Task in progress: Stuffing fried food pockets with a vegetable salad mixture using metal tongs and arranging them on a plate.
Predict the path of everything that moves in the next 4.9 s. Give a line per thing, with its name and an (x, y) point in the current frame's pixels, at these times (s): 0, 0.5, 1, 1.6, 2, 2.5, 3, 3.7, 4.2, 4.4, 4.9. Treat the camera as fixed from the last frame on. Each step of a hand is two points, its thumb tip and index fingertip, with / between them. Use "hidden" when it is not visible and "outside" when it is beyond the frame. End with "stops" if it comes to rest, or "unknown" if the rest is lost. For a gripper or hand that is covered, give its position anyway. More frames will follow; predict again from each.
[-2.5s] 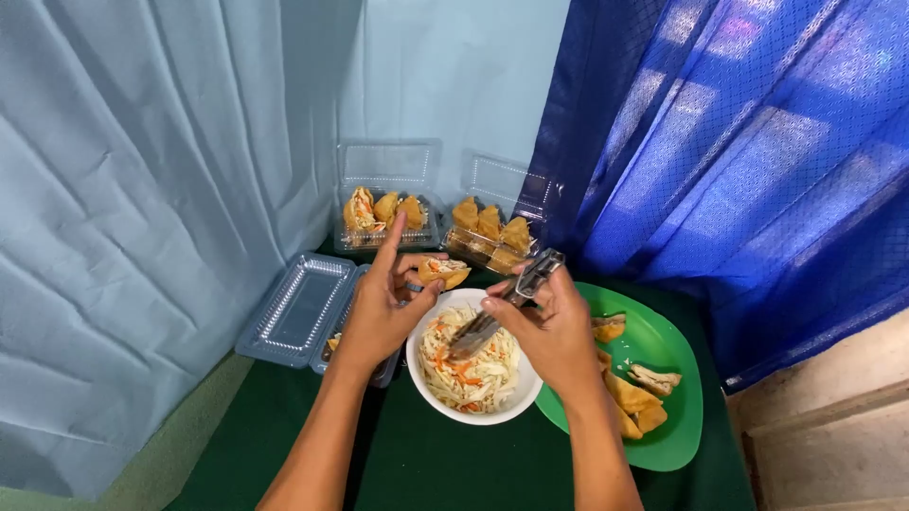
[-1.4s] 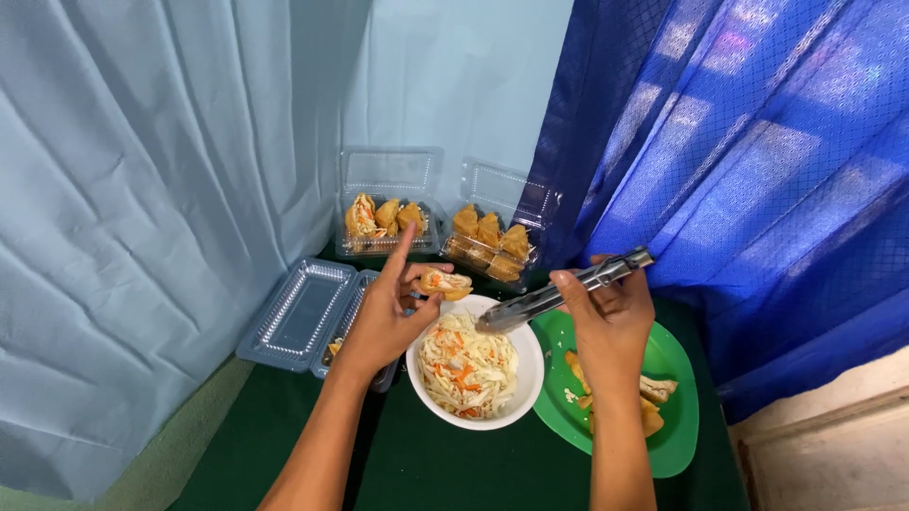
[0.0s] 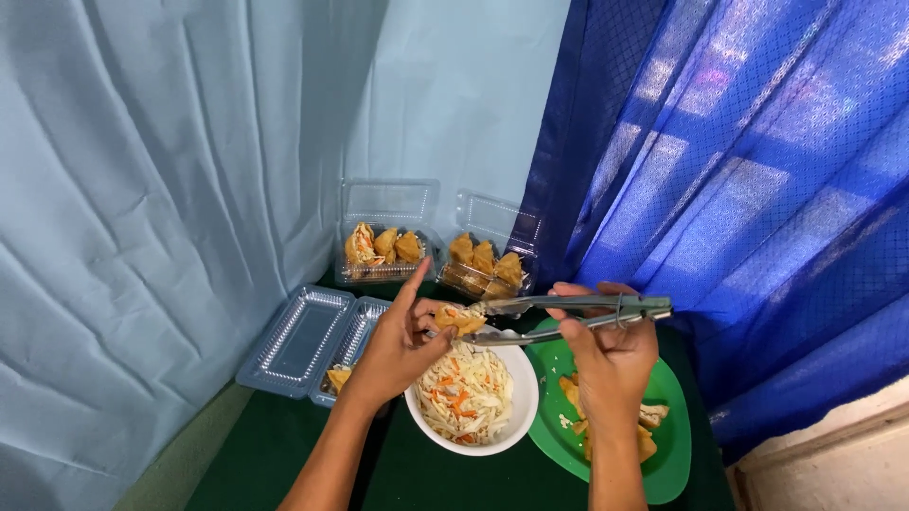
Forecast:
metal tongs: (571, 308) (580, 302) (558, 309) (572, 308) (509, 326) (525, 326) (539, 324) (531, 323) (500, 334) (530, 326) (580, 312)
stuffed fried pocket: (459, 321) (458, 319) (462, 324) (445, 309) (429, 302) (457, 285) (450, 289) (446, 289) (448, 292) (448, 298) (472, 327)
left hand: (454, 332)/(424, 257) (453, 332)/(423, 257) (458, 336)/(430, 259) (442, 329)/(415, 250) (419, 318)/(390, 254) (449, 300)/(434, 235) (445, 304)/(431, 244) (441, 302)/(425, 243) (440, 304)/(422, 241) (441, 311)/(425, 243) (462, 340)/(458, 268)
right hand: (565, 316)/(596, 291) (607, 292)/(623, 294) (573, 291)/(591, 294) (599, 292)/(612, 296) (504, 316)/(532, 294) (516, 321)/(544, 297) (533, 313)/(560, 293) (522, 311)/(553, 293) (484, 331)/(510, 303) (527, 314)/(554, 295) (606, 300)/(632, 294)

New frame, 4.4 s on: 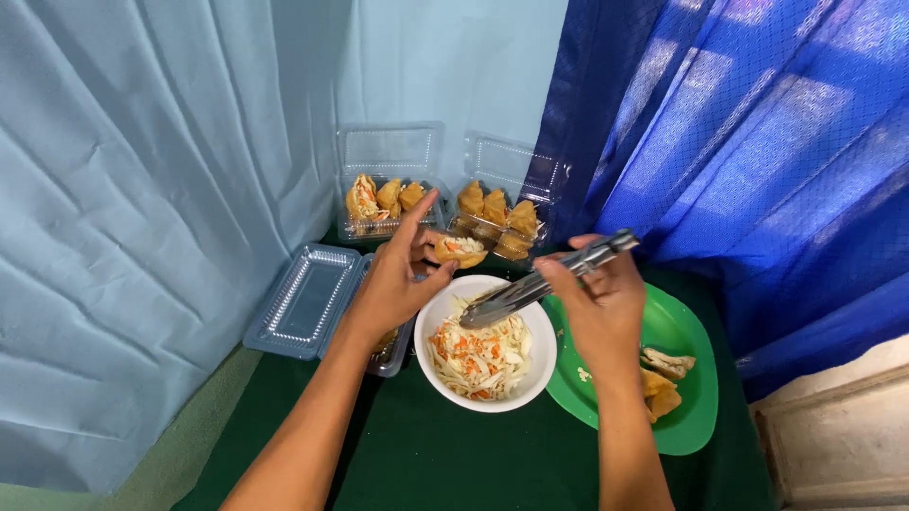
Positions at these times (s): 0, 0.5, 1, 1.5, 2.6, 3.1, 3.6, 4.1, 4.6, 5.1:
metal tongs: (548, 278) (604, 261) (604, 262) (586, 265) (608, 262) (592, 262) (572, 269) (599, 264) (589, 264) (573, 267)
stuffed fried pocket: (459, 251) (486, 281) stops
left hand: (451, 265)/(431, 192) (475, 295)/(468, 217) (472, 295)/(462, 214) (474, 297)/(469, 219) (473, 299)/(472, 226) (476, 299)/(472, 224) (477, 298)/(474, 223) (483, 298)/(480, 220) (476, 300)/(470, 223) (476, 296)/(467, 219)
right hand: (545, 265)/(575, 243) (634, 246)/(663, 239) (645, 245)/(661, 242) (614, 240)/(632, 246) (644, 241)/(659, 248) (633, 240)/(643, 247) (608, 245)/(607, 267) (640, 245)/(641, 263) (629, 239)/(638, 247) (611, 242)/(615, 258)

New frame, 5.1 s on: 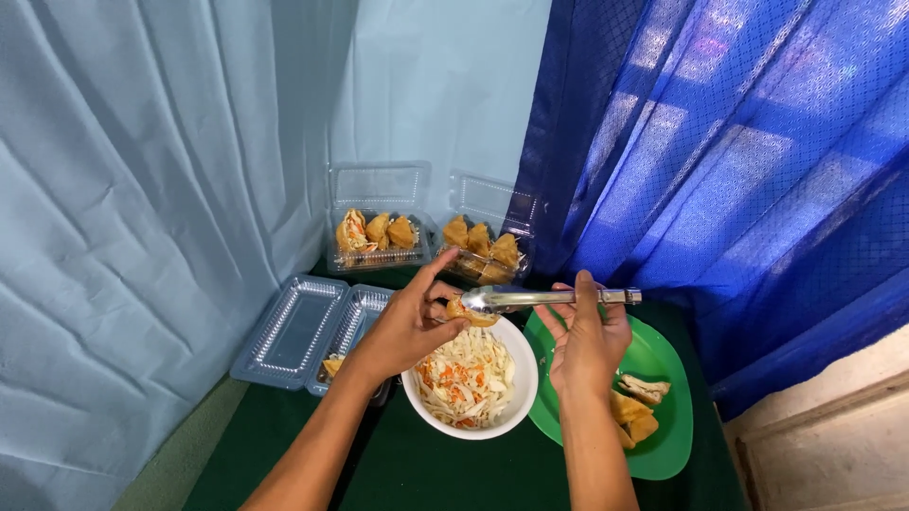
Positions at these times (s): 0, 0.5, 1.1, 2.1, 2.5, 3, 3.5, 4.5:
metal tongs: (550, 297) (563, 297) (562, 296) (570, 297) (566, 298) (587, 295) (506, 314) (565, 295)
stuffed fried pocket: (472, 312) (470, 309) (469, 316) (470, 316) (470, 318) (448, 297) (435, 290) (445, 302)
left hand: (458, 325)/(450, 252) (461, 321)/(450, 248) (464, 330)/(458, 256) (461, 333)/(464, 269) (459, 333)/(464, 268) (441, 318)/(439, 247) (428, 302)/(418, 237) (437, 318)/(435, 251)
right hand: (583, 274)/(588, 288) (596, 275)/(602, 287) (585, 273)/(603, 280) (597, 277)/(619, 279) (587, 278)/(612, 279) (622, 275)/(639, 280) (499, 293)/(528, 280) (594, 274)/(610, 267)

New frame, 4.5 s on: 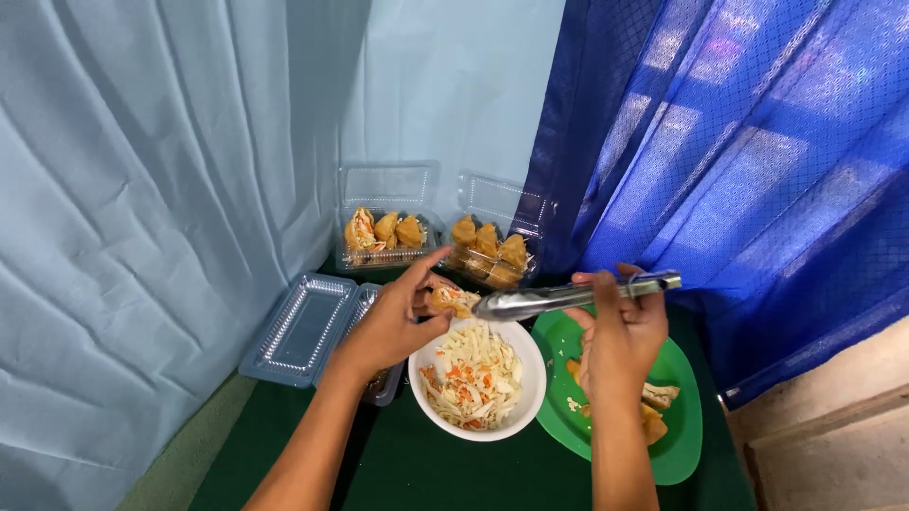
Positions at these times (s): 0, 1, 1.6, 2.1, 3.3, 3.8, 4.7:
metal tongs: (574, 295) (571, 297) (594, 297) (534, 314) (538, 331) (521, 318) (513, 318)
stuffed fried pocket: (453, 301) (470, 312) (453, 297) (451, 293) stops
left hand: (445, 317)/(443, 249) (459, 329)/(460, 257) (438, 317)/(436, 250) (441, 311)/(435, 241) (440, 303)/(432, 239) (439, 303)/(430, 237) (433, 304)/(422, 238)
right hand: (604, 275)/(620, 268) (598, 275)/(616, 279) (631, 274)/(645, 276) (532, 296)/(561, 271) (515, 305)/(546, 291) (516, 304)/(543, 282) (511, 301)/(540, 285)

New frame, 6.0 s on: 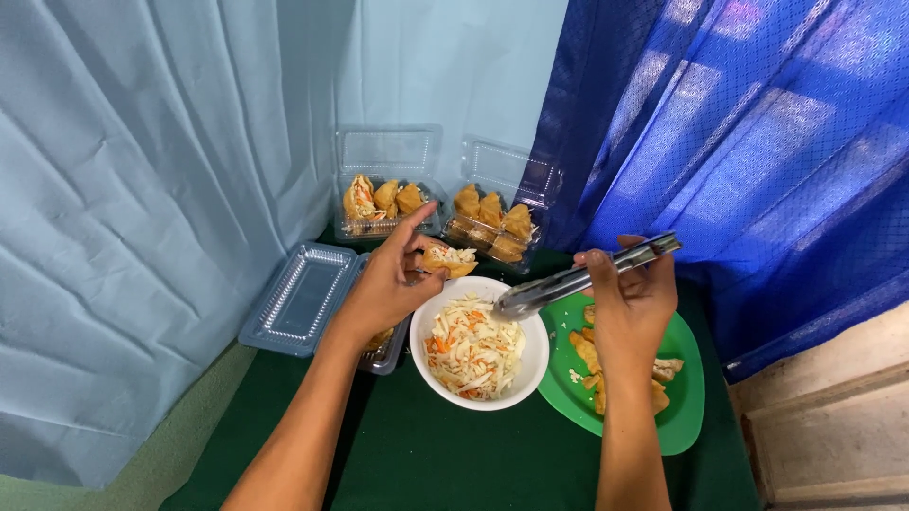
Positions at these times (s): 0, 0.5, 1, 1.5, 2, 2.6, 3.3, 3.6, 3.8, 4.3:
metal tongs: (584, 277) (588, 275) (600, 268) (592, 267) (585, 268) (599, 269) (591, 267) (624, 267) (604, 268) (601, 269)
stuffed fried pocket: (449, 261) (451, 263) (468, 279) (477, 284) stops
left hand: (442, 274)/(432, 201) (441, 277)/(432, 203) (460, 299)/(463, 223) stops
right hand: (595, 251)/(621, 239) (617, 249)/(635, 241) (638, 255)/(662, 245) (640, 252)/(651, 250) (615, 247)/(635, 246) (643, 255)/(663, 250) (628, 251)/(653, 248) (664, 248)/(679, 254) (655, 249)/(666, 254) (653, 247)/(655, 256)

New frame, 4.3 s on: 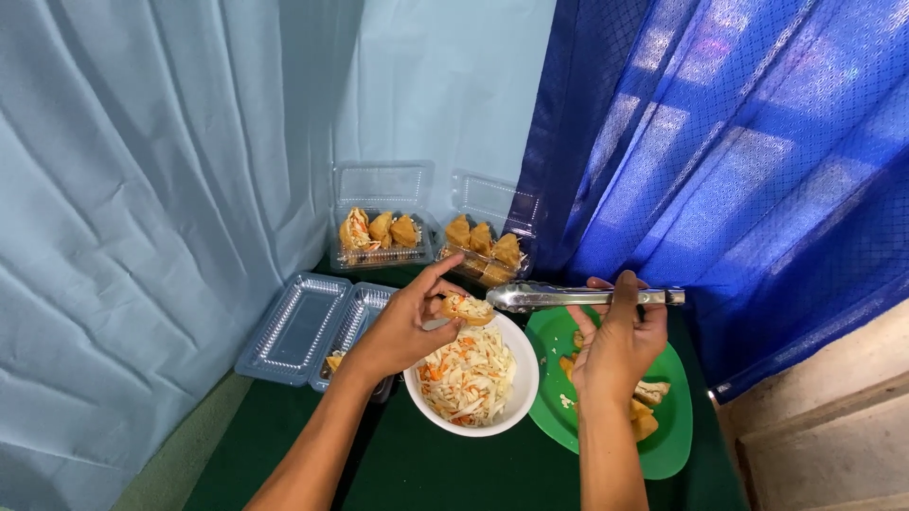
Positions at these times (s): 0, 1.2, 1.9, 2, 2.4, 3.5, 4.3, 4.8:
metal tongs: (584, 297) (598, 297) (568, 298) (564, 298) (565, 297) (590, 300) (483, 348) (554, 316)
stuffed fried pocket: (467, 309) (469, 311) (469, 312) (470, 314) (470, 318) (435, 286) stops
left hand: (452, 327)/(457, 257) (454, 330)/(460, 259) (457, 331)/(463, 263) (457, 331)/(462, 263) (458, 332)/(462, 264) (431, 305)/(421, 234) stops
right hand: (631, 275)/(633, 284) (646, 278)/(647, 290) (609, 274)/(619, 282) (603, 275)/(613, 282) (596, 276)/(610, 284) (634, 280)/(645, 287) (469, 347)/(486, 304) (543, 289)/(579, 290)

